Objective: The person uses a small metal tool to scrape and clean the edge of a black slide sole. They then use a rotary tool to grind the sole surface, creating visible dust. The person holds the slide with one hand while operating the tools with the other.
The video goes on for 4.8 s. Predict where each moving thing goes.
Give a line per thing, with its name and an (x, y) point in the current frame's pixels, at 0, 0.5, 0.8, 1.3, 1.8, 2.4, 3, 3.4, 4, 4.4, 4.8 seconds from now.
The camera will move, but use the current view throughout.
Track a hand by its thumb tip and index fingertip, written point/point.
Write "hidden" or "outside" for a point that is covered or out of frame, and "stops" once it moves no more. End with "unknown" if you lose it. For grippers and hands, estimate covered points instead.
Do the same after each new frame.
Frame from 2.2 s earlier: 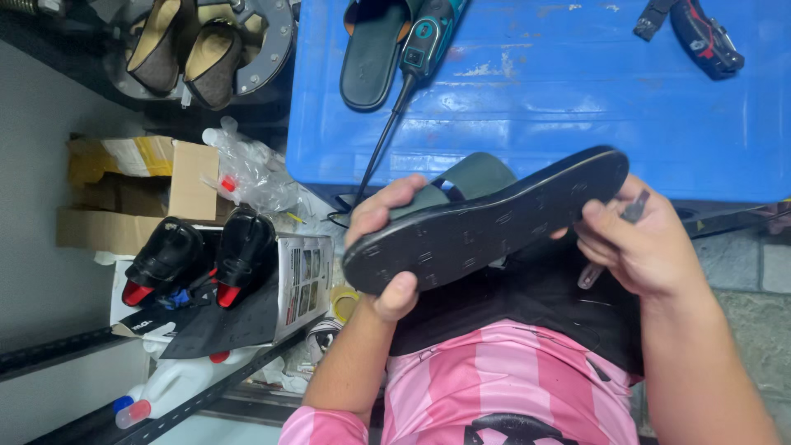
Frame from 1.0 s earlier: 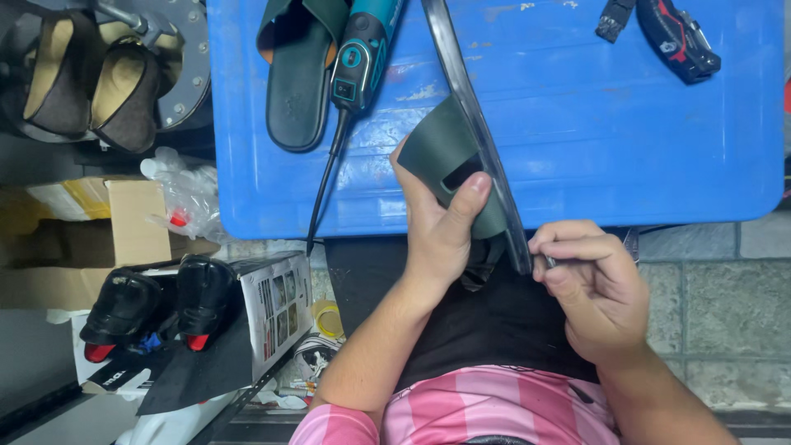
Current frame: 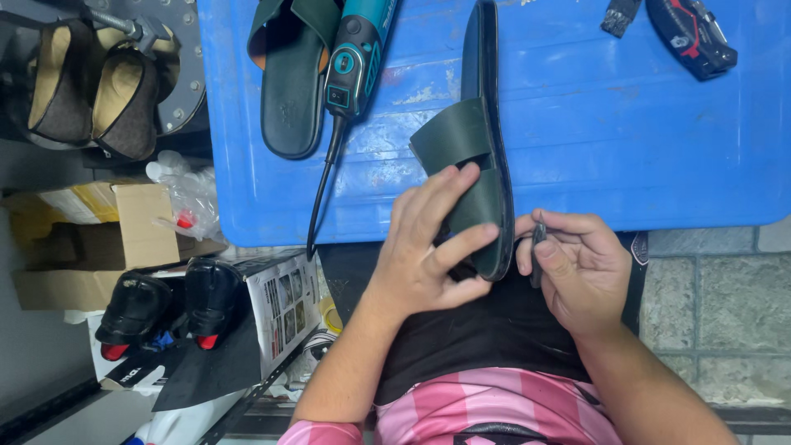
dark green slide sandal with black sole: (478, 148) (489, 107) (502, 103) (506, 112) (469, 268) (440, 326) (469, 323) (470, 320) (457, 317) (459, 317) (465, 319)
small metal scraping tool: (538, 247) (559, 241) (578, 242) (593, 217) (568, 306) (536, 343) (532, 358) stops
left hand: (500, 276)/(491, 221) (544, 222)/(509, 102) (556, 225)/(521, 74) (563, 232)/(496, 73) (525, 373)/(436, 209) (488, 364)/(421, 273) (511, 342)/(461, 287) (511, 342)/(464, 286) (494, 345)/(462, 288) (495, 343)/(463, 291) (498, 343)/(466, 296)
right hand: (544, 247)/(541, 216) (547, 249)/(554, 219) (555, 238)/(570, 210) (584, 217)/(584, 186) (508, 296)/(526, 270) (499, 352)/(499, 323) (522, 362)/(514, 338) stops

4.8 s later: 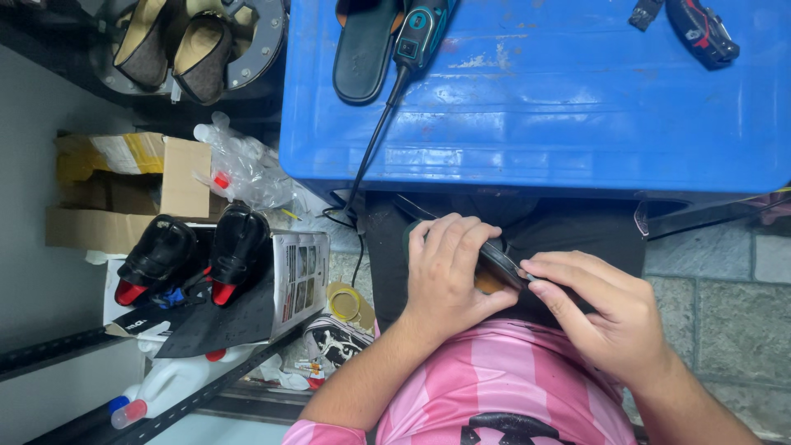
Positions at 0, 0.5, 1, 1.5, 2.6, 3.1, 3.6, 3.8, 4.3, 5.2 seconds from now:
dark green slide sandal with black sole: (486, 257) (486, 257) (487, 259) (486, 262) (487, 265) (475, 257) (450, 255) stops
small metal scraping tool: (548, 284) (545, 283) (545, 283) (543, 283) (541, 284) (545, 283) (533, 298) (538, 302) (527, 294) (526, 291)
left hand: (512, 288)/(492, 228) (512, 287)/(491, 232) (512, 289)/(491, 234) (512, 291)/(490, 237) (511, 292)/(495, 240) (513, 306)/(479, 221) (487, 293)/(444, 235) (491, 288)/(445, 237) (495, 283)/(446, 238) (499, 286)/(450, 242)
right hand: (539, 284)/(532, 262) (538, 284)/(532, 262) (537, 284)/(531, 262) (537, 285)/(531, 263) (534, 286)/(528, 265) (538, 288)/(527, 267) (523, 298)/(510, 277) (525, 301)/(512, 278) (520, 292)/(510, 269) (522, 289)/(511, 270)

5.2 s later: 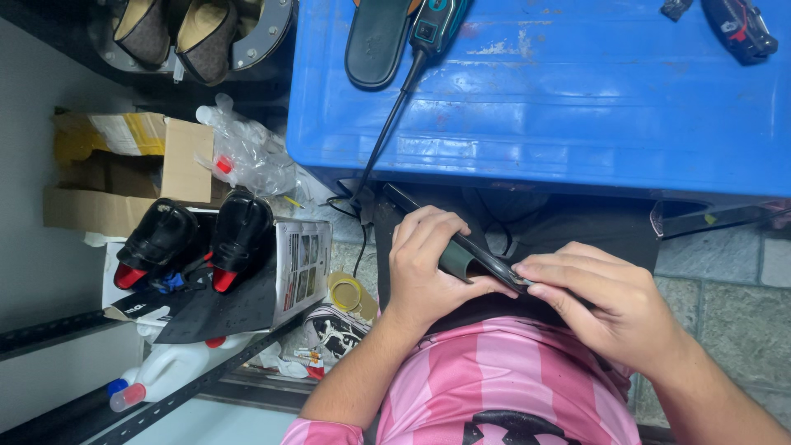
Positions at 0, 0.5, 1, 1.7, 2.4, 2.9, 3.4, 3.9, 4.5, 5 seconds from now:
dark green slide sandal with black sole: (459, 248) (458, 250) (459, 251) (462, 253) (567, 135) (542, 136) (541, 125) stops
small metal scraping tool: (541, 288) (541, 288) (540, 289) (544, 295) (636, 257) (591, 232) (596, 222) (593, 218) stops
right hand: (537, 286)/(526, 267) (533, 286)/(525, 267) (534, 286)/(525, 269) (541, 294)/(530, 276) (618, 251)/(628, 234) (575, 226)/(582, 206) (580, 216)/(589, 197) stops

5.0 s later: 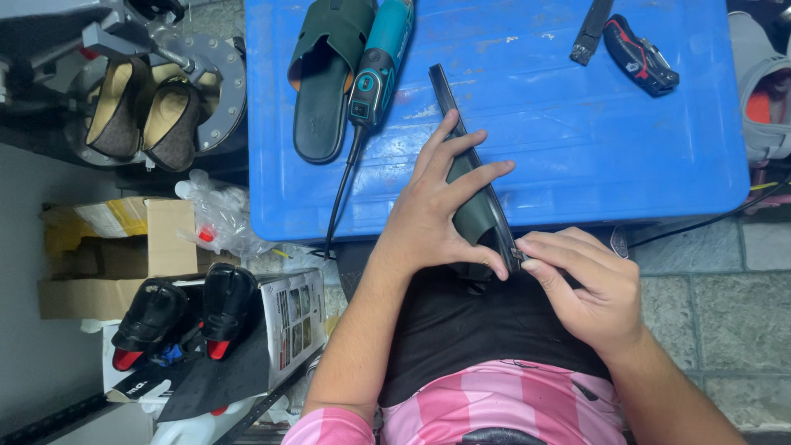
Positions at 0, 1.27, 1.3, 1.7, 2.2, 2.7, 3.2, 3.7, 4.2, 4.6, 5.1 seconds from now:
left hand: (508, 282)/(510, 170) (508, 283)/(510, 172) (508, 283)/(510, 173) (509, 285)/(511, 174) (507, 273)/(490, 143) (506, 268)/(488, 151) (509, 267)/(490, 152) stops

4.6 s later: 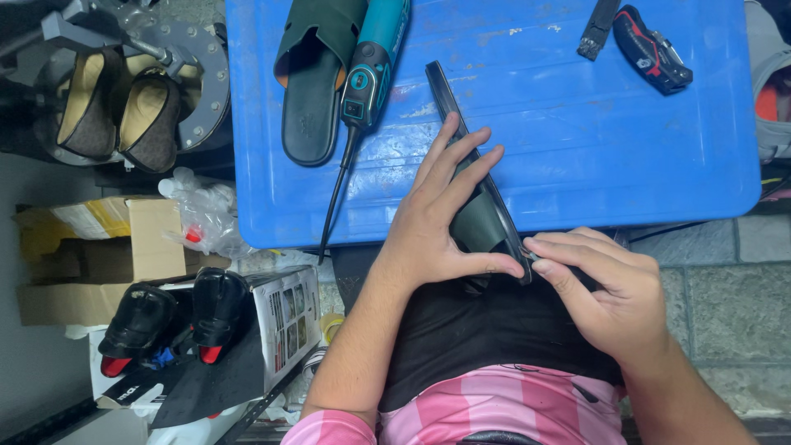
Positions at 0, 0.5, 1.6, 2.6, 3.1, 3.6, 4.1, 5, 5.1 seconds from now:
small metal scraping tool: (554, 263) (553, 260) (571, 259) (561, 267) (558, 269) (557, 267) stops
right hand: (541, 261)/(537, 238) (539, 257)/(536, 234) (536, 257)/(533, 249) (546, 271)/(543, 253) (542, 269)/(538, 250) (539, 264)/(538, 248) (539, 261)/(538, 246) stops

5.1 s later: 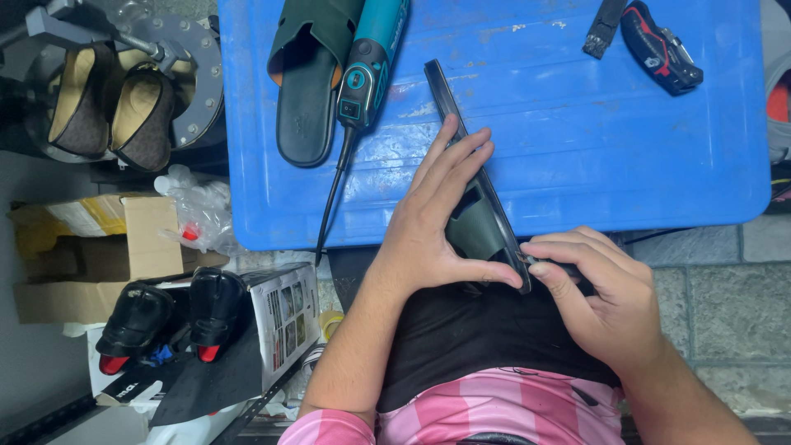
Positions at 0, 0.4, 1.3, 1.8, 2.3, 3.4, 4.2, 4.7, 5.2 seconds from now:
dark green slide sandal with black sole: (475, 185) (475, 186) (475, 186) (475, 187) (475, 188) (471, 196) (442, 218) (440, 231) (440, 230)
small metal scraping tool: (554, 267) (554, 264) (555, 261) (553, 258) (552, 257) (572, 238) (540, 301) (522, 315) (522, 318)
right hand: (535, 264)/(535, 246) (536, 261)/(534, 243) (538, 257)/(533, 240) (537, 255)/(532, 238) (535, 253)/(530, 236) (562, 243)/(554, 223) (531, 306)/(524, 285) (515, 316)/(511, 297) (510, 317)/(508, 298)

